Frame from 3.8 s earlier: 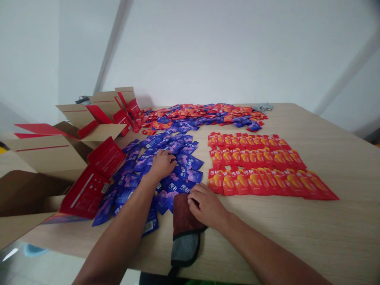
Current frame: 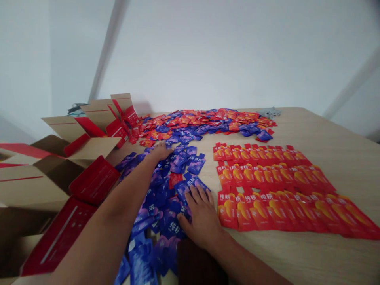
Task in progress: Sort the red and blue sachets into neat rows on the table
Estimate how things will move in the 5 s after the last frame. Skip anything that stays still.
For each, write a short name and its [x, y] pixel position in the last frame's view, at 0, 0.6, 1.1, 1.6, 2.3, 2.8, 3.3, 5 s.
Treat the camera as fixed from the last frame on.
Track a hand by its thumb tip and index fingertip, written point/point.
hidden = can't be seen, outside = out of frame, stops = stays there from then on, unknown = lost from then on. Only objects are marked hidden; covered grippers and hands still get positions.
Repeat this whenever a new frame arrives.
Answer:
pile of blue sachets: hidden [155, 195] [157, 196] [155, 198] [155, 196] [157, 197] [154, 199] [151, 205]
right hand: [179, 215]/[185, 192] [180, 215]/[185, 192] [180, 215]/[185, 192] [180, 216]/[184, 193] [182, 216]/[181, 199] [182, 216]/[181, 199] [182, 219]/[180, 201] [182, 219]/[178, 202]

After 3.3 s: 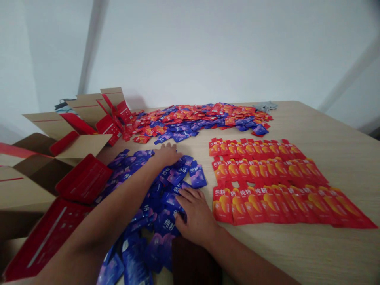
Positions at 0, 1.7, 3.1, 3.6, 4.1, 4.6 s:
blue sachet: [197, 176] [197, 176] [193, 190] [199, 166] [202, 149] [202, 149]
pile of blue sachets: [148, 196] [146, 203] [133, 202] stops
left hand: [183, 154]/[176, 147] [156, 159]/[151, 156] [190, 193]/[192, 192] [191, 194]/[192, 196] stops
right hand: [176, 216]/[174, 198] [177, 216]/[173, 200] [197, 181]/[203, 181] [203, 161]/[207, 162] [205, 146]/[209, 147] [206, 148]/[211, 145]

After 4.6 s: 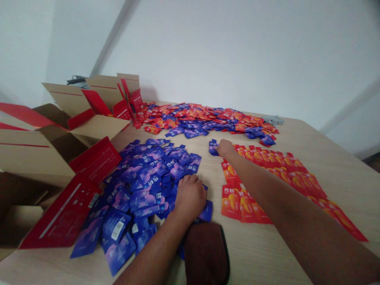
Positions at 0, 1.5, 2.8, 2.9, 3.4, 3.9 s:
blue sachet: [194, 162] [194, 162] [193, 163] [194, 163] [197, 169] [208, 180]
left hand: [203, 187]/[203, 190] [197, 186]/[201, 190] [197, 172]/[195, 162] [198, 172]/[195, 163] [200, 177]/[190, 165] [207, 181]/[203, 182]
right hand: [216, 148]/[221, 146] [205, 210]/[200, 196] [203, 212]/[197, 208] [203, 212]/[197, 208] [203, 212]/[197, 209] [215, 200]/[224, 180]

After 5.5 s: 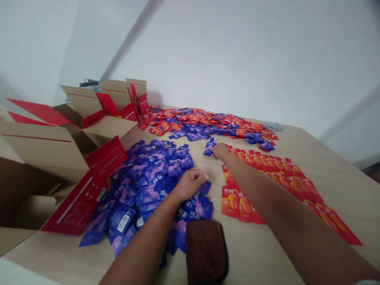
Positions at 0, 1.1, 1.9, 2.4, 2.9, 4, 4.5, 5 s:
blue sachet: hidden hidden hidden [185, 149] [185, 144] [223, 182] [216, 188] [209, 188]
left hand: [208, 176]/[201, 184] [212, 179]/[203, 186] [195, 164]/[190, 174] [191, 154]/[183, 151] [190, 150]/[183, 145] [219, 193]/[214, 192] [205, 174]/[207, 167] [199, 175]/[198, 170]
right hand: [208, 147]/[212, 147] [203, 151]/[207, 145] [199, 212]/[194, 199] [199, 212]/[195, 200] [199, 211]/[196, 200] [223, 188]/[219, 194] [215, 192]/[214, 195] [208, 195]/[210, 197]

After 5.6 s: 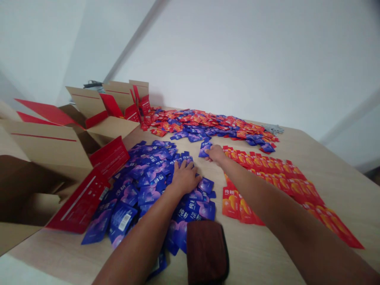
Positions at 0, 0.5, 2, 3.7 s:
blue sachet: hidden hidden [187, 161] [202, 186]
left hand: [201, 176]/[198, 171] [201, 176]/[198, 171] [200, 168]/[194, 164] [212, 174]/[207, 179]
right hand: [203, 149]/[205, 151] [204, 149]/[209, 148] [205, 205]/[199, 204] [212, 191]/[211, 196]

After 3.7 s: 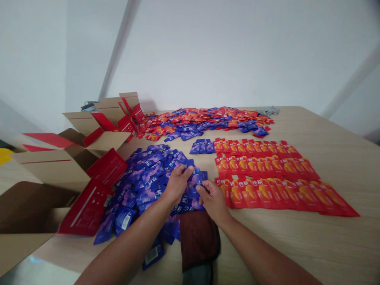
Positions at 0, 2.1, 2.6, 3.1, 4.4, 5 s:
blue sachet: [195, 181] [190, 148] stops
left hand: [196, 169]/[194, 174] [186, 140]/[186, 140] [191, 135]/[188, 134] [180, 137]/[178, 135] [182, 161]/[174, 155] [179, 150]/[174, 145]
right hand: [197, 185]/[199, 190] [193, 197]/[189, 195] [194, 197]/[189, 196] [193, 197]/[189, 196] [193, 197]/[189, 195] [190, 203]/[183, 200]

